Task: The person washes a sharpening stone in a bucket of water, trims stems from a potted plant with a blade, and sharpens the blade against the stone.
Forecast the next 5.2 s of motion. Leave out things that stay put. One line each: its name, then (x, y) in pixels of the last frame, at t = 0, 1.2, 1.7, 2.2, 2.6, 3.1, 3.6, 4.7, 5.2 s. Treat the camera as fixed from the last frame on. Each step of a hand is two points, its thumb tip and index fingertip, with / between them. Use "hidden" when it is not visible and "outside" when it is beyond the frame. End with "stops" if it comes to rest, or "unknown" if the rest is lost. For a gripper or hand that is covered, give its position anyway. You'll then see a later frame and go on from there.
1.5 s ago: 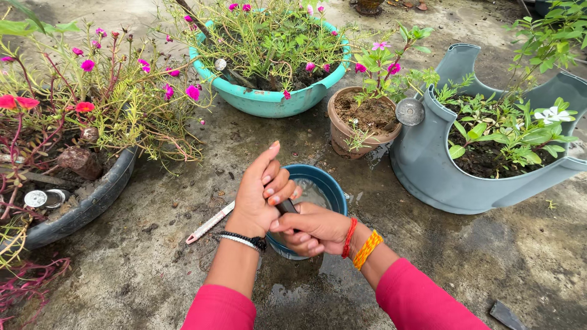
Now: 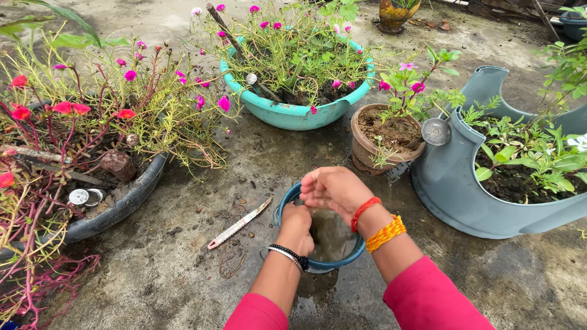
dark sharpening stone: (298, 202) (311, 231) (300, 213) (306, 212) (304, 215) (301, 213) (300, 213) (323, 213) (318, 231)
left hand: (308, 207)/(305, 201) (311, 210)/(310, 207) (311, 216)/(305, 212) (312, 214)/(308, 207) (307, 215)/(303, 206) (304, 213)/(301, 204) (304, 207)/(302, 206) (318, 194)/(310, 201) (293, 188)/(306, 194)
right hand: (321, 186)/(309, 183) (330, 203)/(324, 201) (307, 208)/(301, 211) (313, 191)/(295, 214) (313, 200)/(299, 214) (312, 191)/(299, 212) (312, 194)/(295, 213) (327, 213)/(327, 195) (316, 223)/(312, 211)

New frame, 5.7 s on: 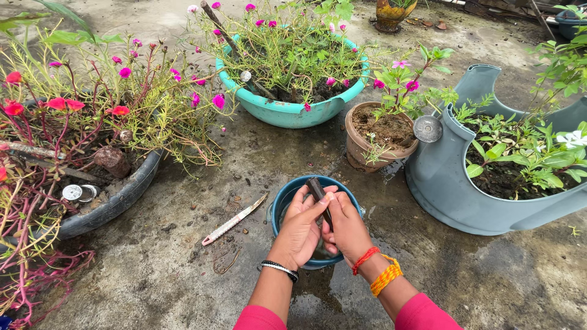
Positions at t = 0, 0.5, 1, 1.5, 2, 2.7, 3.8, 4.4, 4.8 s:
dark sharpening stone: (321, 201) (306, 222) hidden hidden hidden hidden (323, 205) (312, 220) (311, 214)
left hand: (321, 199)/(320, 186) (279, 187)/(299, 198) (308, 225)/(307, 221) (311, 210)/(317, 213) (310, 216)/(317, 220) (310, 207)/(321, 210) (325, 214)/(326, 214) (315, 211)/(320, 219) (304, 216)/(310, 215)
right hand: (328, 197)/(319, 202) (320, 191)/(307, 205) (322, 212)/(318, 213) (302, 202)/(294, 208) (321, 206)/(319, 207) (300, 206)/(299, 199) (335, 193)/(324, 188) (324, 200)/(317, 210) (312, 193)/(304, 193)

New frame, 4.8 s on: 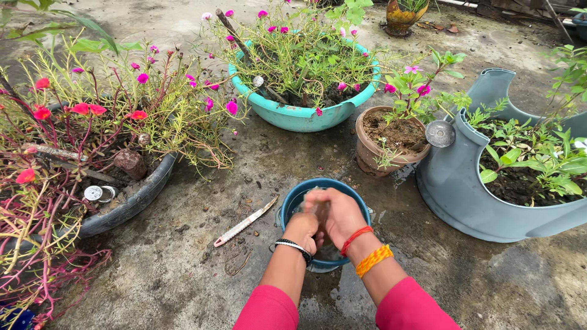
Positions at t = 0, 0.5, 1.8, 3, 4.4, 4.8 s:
left hand: (314, 219)/(320, 218) (317, 205)/(321, 219) (323, 225)/(330, 228) (323, 212)/(327, 211) (315, 211)/(324, 214) (319, 218)/(324, 222)
right hand: (323, 196)/(315, 195) (322, 202)/(322, 205) (329, 192)/(320, 207) (310, 198)/(301, 201) (327, 198)/(318, 200) (316, 212)/(307, 212)

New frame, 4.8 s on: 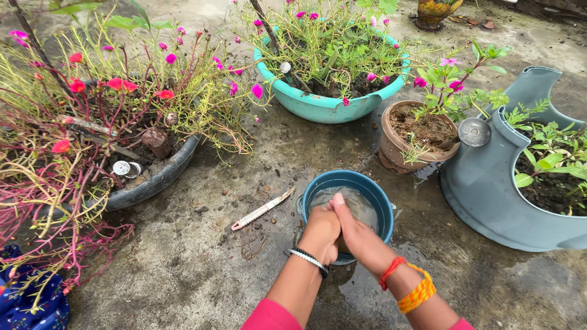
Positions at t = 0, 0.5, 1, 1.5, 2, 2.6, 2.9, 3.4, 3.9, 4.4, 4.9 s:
dark sharpening stone: hidden (346, 224) (333, 207) (331, 230) (328, 222) (330, 230) (337, 230) (332, 206) (333, 212) (327, 193) (327, 206)
left hand: (340, 210)/(345, 215) (352, 230)/(354, 222) (334, 212)/(338, 216) (336, 211)/(339, 205) (328, 211)/(331, 204) (331, 206)/(338, 210) (338, 207)/(346, 206) (326, 206)/(328, 203) (330, 202)/(322, 193) (317, 170)/(320, 187) (285, 154)/(314, 176)
right hand: (340, 203)/(329, 203) (355, 182)/(351, 200) (352, 201)/(341, 204) (326, 172)/(317, 189) (345, 201)/(342, 203) (332, 186)/(322, 198) (328, 193)/(318, 200) (352, 198)/(346, 200) (328, 163)/(318, 174) (339, 198)/(335, 211) (324, 206)/(330, 234)

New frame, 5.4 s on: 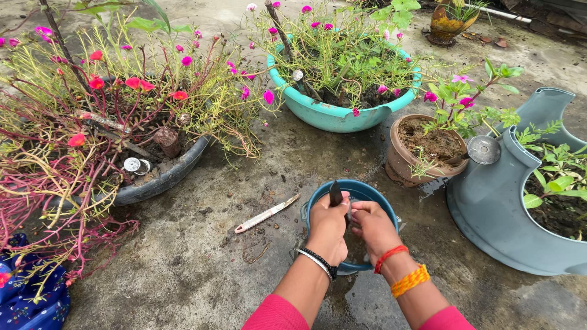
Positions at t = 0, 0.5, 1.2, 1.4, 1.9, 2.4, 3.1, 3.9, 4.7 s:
dark sharpening stone: (336, 197) (324, 202) (327, 208) (329, 209) (330, 205) (332, 222) (339, 217) (341, 217) (338, 209)
left hand: (346, 200)/(349, 197) (329, 213)/(331, 210) (332, 213)/(337, 212) (331, 217)/(333, 214) (332, 199)/(344, 206) (309, 190)/(330, 210) (323, 197)/(332, 193) (343, 200)/(339, 200) (324, 194)/(343, 197)
right hand: (356, 204)/(351, 207) (354, 191)/(344, 191) (353, 212)/(348, 214) (353, 200)/(346, 198) (345, 217)/(345, 209) (332, 230)/(331, 209) (342, 232)/(335, 210) (337, 229)/(343, 212) (340, 213)/(336, 214)

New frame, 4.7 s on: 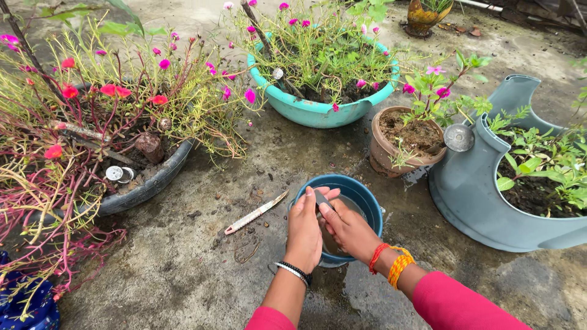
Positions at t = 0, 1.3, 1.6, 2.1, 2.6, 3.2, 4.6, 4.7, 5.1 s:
dark sharpening stone: (322, 204) (329, 231) (326, 230) (322, 229) (328, 227) (335, 225) hidden hidden hidden
left hand: (307, 190)/(326, 192) (328, 216)/(333, 211) (326, 204)/(335, 205) (327, 217)/(325, 212) (326, 207)/(334, 208) (333, 228)/(333, 221) (328, 200)/(336, 205) (327, 199)/(336, 208) (337, 199)/(335, 214)
right hand: (323, 208)/(320, 208) (333, 197)/(325, 200) (320, 203)/(313, 208) (339, 203)/(329, 205) (325, 208)/(319, 208) (340, 191)/(333, 202) (316, 208)/(315, 211) (313, 206)/(315, 207) (323, 190)/(325, 192)

